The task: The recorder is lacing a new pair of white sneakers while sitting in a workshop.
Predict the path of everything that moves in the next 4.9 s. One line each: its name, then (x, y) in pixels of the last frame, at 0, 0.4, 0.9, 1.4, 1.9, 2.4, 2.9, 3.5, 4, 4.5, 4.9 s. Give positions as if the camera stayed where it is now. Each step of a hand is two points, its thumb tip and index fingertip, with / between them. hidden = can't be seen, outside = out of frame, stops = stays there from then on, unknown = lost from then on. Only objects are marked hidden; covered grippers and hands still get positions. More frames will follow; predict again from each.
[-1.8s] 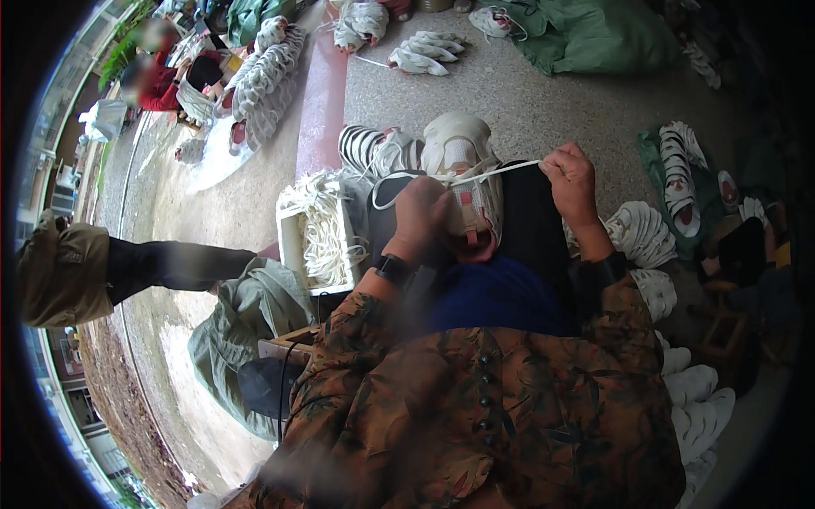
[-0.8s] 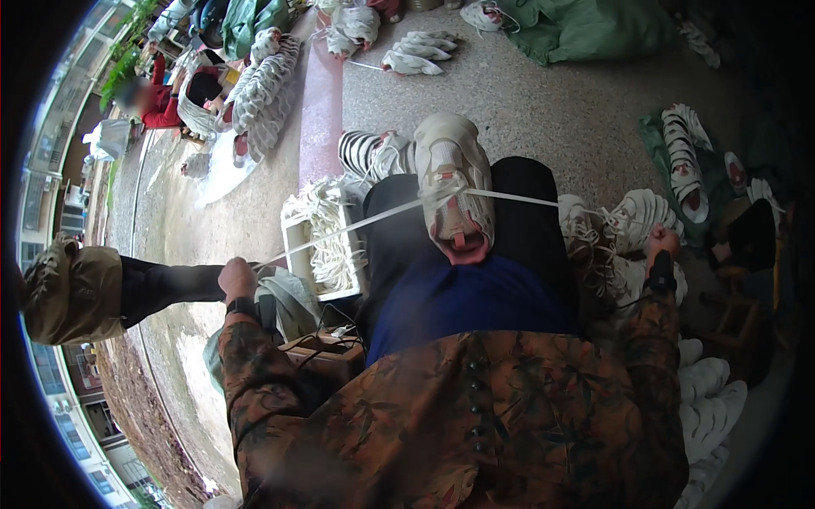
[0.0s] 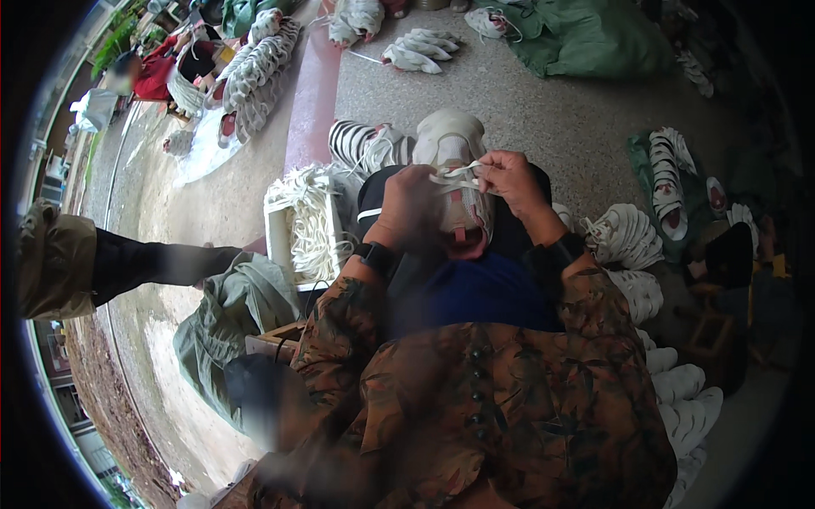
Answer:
left hand: (433, 187)/(436, 178) (434, 180)/(436, 187) (429, 184)/(418, 174) (401, 203)/(384, 181) (443, 180)/(433, 170) (439, 175)/(434, 168) (340, 193)/(342, 189) (233, 269)/(232, 272) (388, 209)/(391, 213) (431, 174)/(434, 181) (430, 172)/(434, 175)
right hand: (477, 172)/(478, 178) (481, 170)/(484, 182) (496, 187)/(497, 179) (508, 202)/(517, 179) (480, 185)/(476, 169) (482, 161)/(481, 158) (548, 179)/(550, 181) (657, 228)/(659, 234) (521, 187)/(525, 190) (475, 168)/(482, 171) (471, 169)/(478, 168)

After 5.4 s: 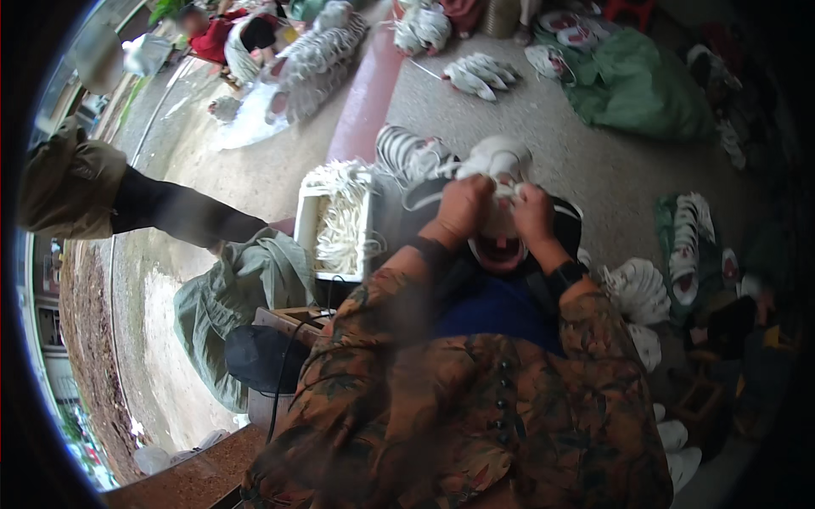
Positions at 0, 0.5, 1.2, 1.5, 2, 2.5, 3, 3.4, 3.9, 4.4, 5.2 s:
white shoelace: (504, 191) (508, 192) (487, 183) (487, 182) (512, 205) (508, 189) (514, 185) (504, 191) stops
left hand: (494, 197)/(486, 197) (486, 191)/(479, 193) (486, 200)/(481, 204) (485, 201)/(485, 201) (499, 211)/(499, 198) (515, 213)/(512, 209) (504, 211)/(503, 211) (504, 220)/(506, 216) (500, 214)/(497, 210) (490, 214)/(483, 209) (498, 201)/(490, 198)
right hand: (513, 197)/(522, 200) (518, 212)/(523, 197) (497, 202)/(497, 199) (491, 198)/(492, 200) (539, 220)/(543, 223) (521, 213)/(525, 210) (531, 204)/(533, 208) (521, 215)/(515, 207) (527, 197)/(522, 195) (520, 191)/(517, 195) (518, 190)/(513, 197)

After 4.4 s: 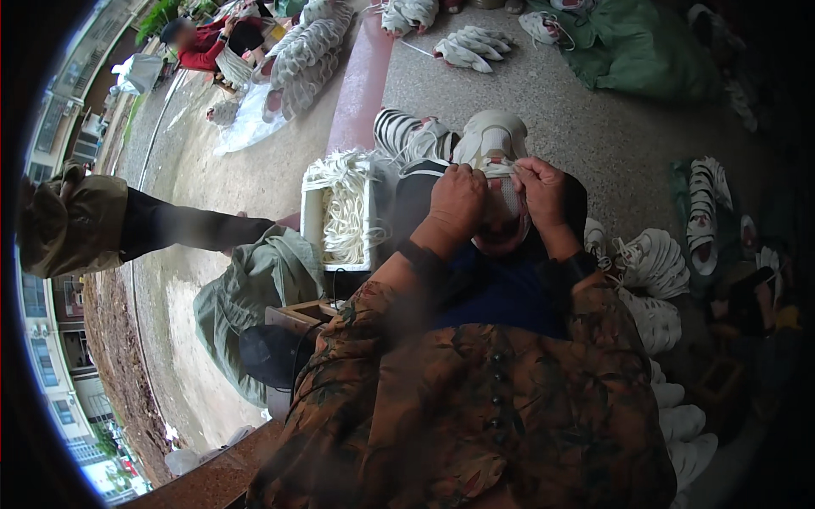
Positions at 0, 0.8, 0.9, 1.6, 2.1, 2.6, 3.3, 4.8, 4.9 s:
left hand: (485, 194)/(478, 190) (494, 180)/(485, 177) (493, 179)/(485, 178) (494, 196)/(493, 189) (495, 184)/(491, 182) (494, 188)/(494, 185) (496, 185)/(497, 181) (495, 169)/(497, 168) (494, 169)/(496, 169)
right hand: (516, 167)/(513, 171) (513, 166)/(509, 175) (511, 172)/(509, 180) (517, 175)/(514, 180) (519, 186)/(517, 185) (515, 192)/(506, 182) (512, 185)/(508, 180) (519, 172)/(516, 167) (516, 175)/(513, 170)

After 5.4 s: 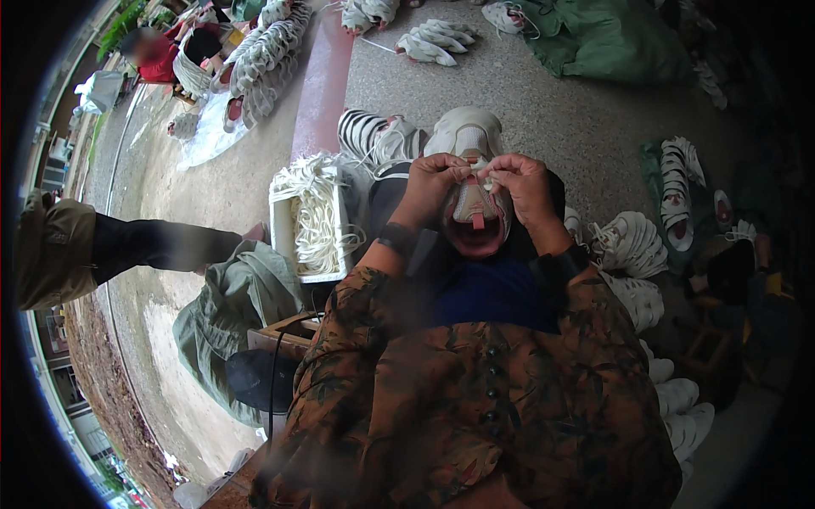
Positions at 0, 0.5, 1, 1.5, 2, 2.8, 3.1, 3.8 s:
left hand: (466, 170)/(469, 171) (461, 169)/(462, 173) (457, 170)/(460, 171) (460, 169)/(462, 170) (464, 168)/(464, 165) (461, 197)/(464, 183) (460, 196)/(466, 183) (465, 191)/(465, 185)

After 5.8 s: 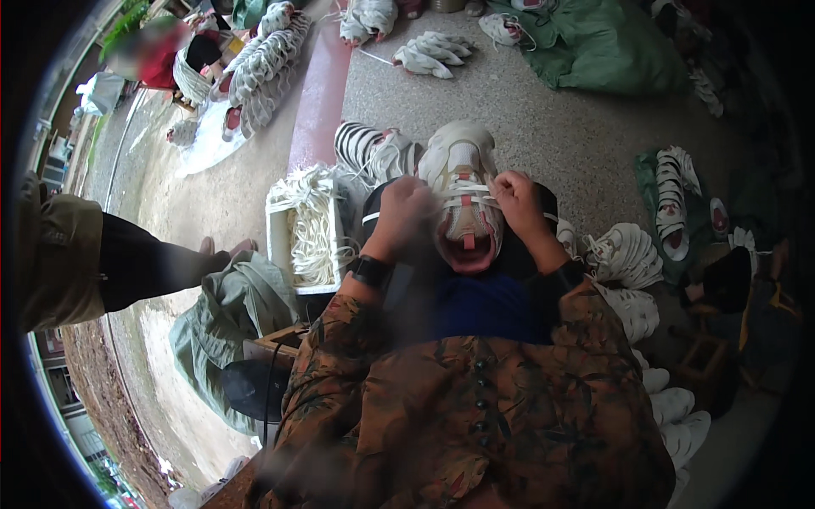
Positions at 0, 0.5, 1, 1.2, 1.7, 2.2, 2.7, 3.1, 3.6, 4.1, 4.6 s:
left hand: (431, 194)/(430, 195) (368, 203)/(363, 190) (442, 213)/(441, 205) (449, 217)/(444, 215) (453, 211)/(447, 206) (458, 207)/(449, 204) (441, 221)/(442, 213) (434, 219)/(425, 218) (452, 208)/(441, 193) (448, 202)/(443, 194) (356, 208)/(356, 200)
right hand: (488, 183)/(497, 193) (587, 197)/(592, 194) (487, 203)/(495, 193) (468, 197)/(479, 189) (491, 202)/(490, 197) (483, 195)/(477, 186) (483, 208)/(479, 202) (486, 198)/(479, 193) (491, 200)/(477, 191) (489, 191)/(482, 187) (555, 214)/(552, 211)

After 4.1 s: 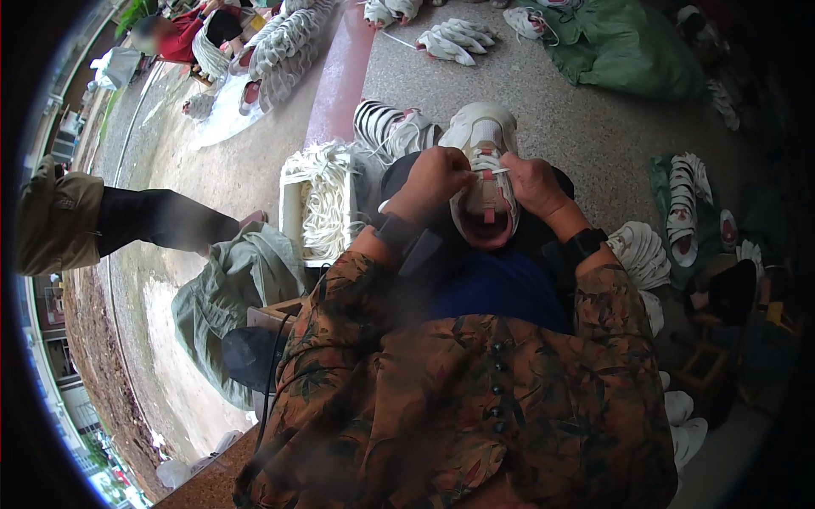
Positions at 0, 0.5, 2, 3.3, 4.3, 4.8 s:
left hand: (468, 178)/(463, 171) (375, 178)/(375, 170) (462, 179)/(459, 188) (467, 176)/(460, 177) (458, 188)/(456, 184) (496, 203)/(490, 198)
right hand: (509, 170)/(503, 166) (572, 200)/(568, 197) (509, 181)/(515, 181) (502, 185)/(502, 184) (542, 185)/(543, 189) (546, 180)/(544, 188)

